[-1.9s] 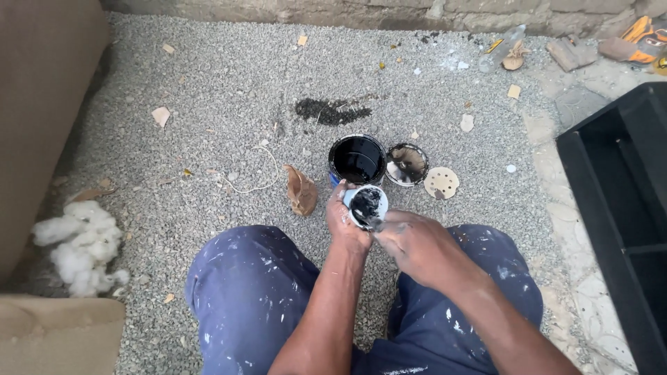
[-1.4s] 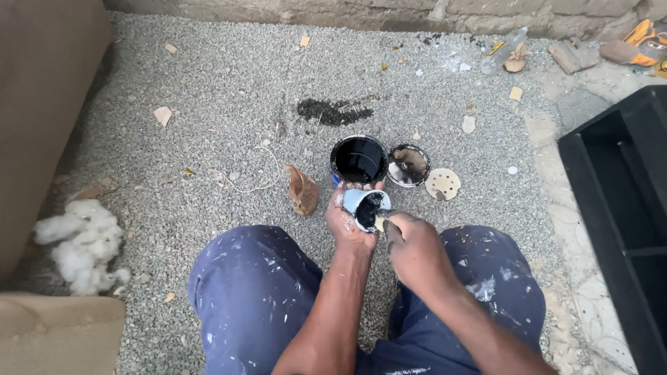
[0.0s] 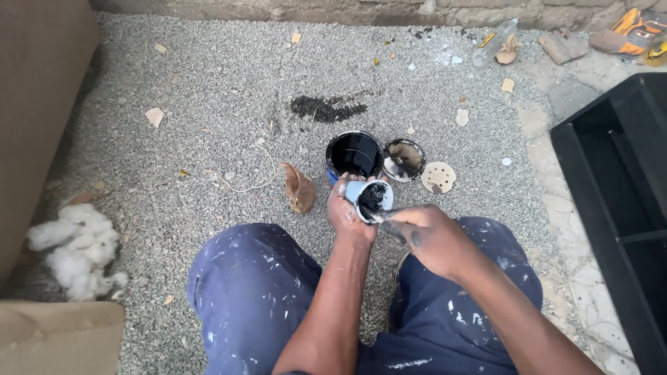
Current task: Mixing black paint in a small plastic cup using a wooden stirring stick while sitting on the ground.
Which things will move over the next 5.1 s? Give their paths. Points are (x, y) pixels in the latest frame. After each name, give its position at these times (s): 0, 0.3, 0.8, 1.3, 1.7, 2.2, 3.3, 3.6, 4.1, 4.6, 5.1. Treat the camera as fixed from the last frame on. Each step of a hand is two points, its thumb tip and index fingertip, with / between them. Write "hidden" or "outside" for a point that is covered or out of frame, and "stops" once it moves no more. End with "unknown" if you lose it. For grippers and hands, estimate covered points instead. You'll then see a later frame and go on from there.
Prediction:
wooden stirring stick: (377, 216) (385, 201) (382, 193) (371, 215) (391, 212) (376, 222) (376, 219) (390, 210) (381, 210) (378, 210) (364, 218)
left hand: (347, 174)/(355, 180) (352, 179)/(356, 183) (342, 169)/(348, 170) (345, 175)/(355, 171) (361, 174)/(369, 186) (348, 167)/(358, 180) (350, 178)/(357, 189) (338, 178)/(346, 187) (343, 174)/(350, 180) (352, 179)/(356, 173) (348, 176)/(353, 174)
right hand: (402, 227)/(388, 244) (387, 211)/(395, 232) (413, 216)/(417, 232) (378, 221)/(370, 220) (398, 219)/(394, 224) (381, 225)/(380, 235) (391, 229)/(404, 248) (403, 231)/(411, 256) (418, 217)/(409, 228) (388, 225)/(380, 241) (365, 230)/(356, 227)

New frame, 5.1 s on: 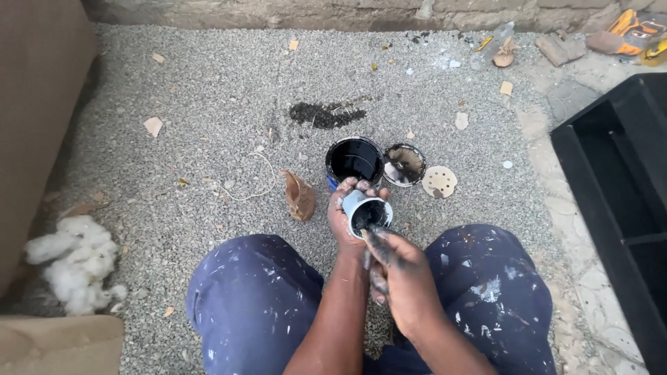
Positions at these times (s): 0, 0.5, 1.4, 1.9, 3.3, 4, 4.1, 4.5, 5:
small light-blue plastic cup: (367, 214) (371, 208) (372, 201) (365, 206) (367, 208) (374, 211) (371, 209) (374, 203) (373, 202)
wooden stirring stick: (366, 230) (389, 223) (370, 206) (380, 202) (367, 233) (376, 232) (375, 231) (385, 207) (380, 198)
right hand: (367, 242)/(358, 239) (385, 249)/(386, 235) (381, 225)/(379, 240) (408, 218)/(390, 215) (363, 246)/(374, 247) (385, 243)/(386, 254) (393, 238)/(382, 243) (393, 222)/(398, 239) (413, 208)/(407, 217)

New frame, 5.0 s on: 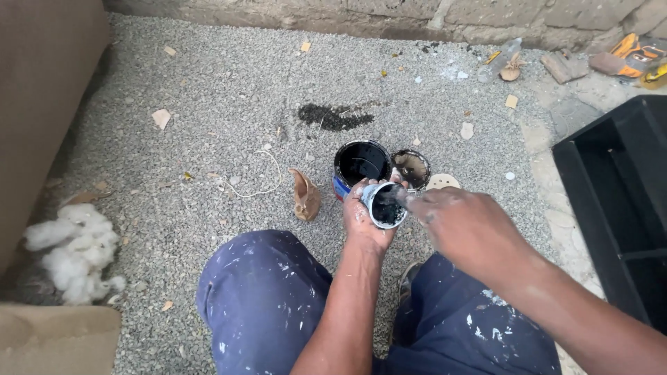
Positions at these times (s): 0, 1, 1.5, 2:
small light-blue plastic cup: (385, 204) (379, 207) (387, 189) (393, 192)
wooden stirring stick: (397, 199) (396, 221) (398, 205) (392, 220)
left hand: (370, 178)/(374, 183) (355, 180)/(360, 184) (363, 157)/(370, 165) (368, 165)/(373, 171)
right hand: (430, 210)/(423, 219) (409, 238)/(409, 258) (399, 225)/(402, 245) (439, 196)/(434, 189)

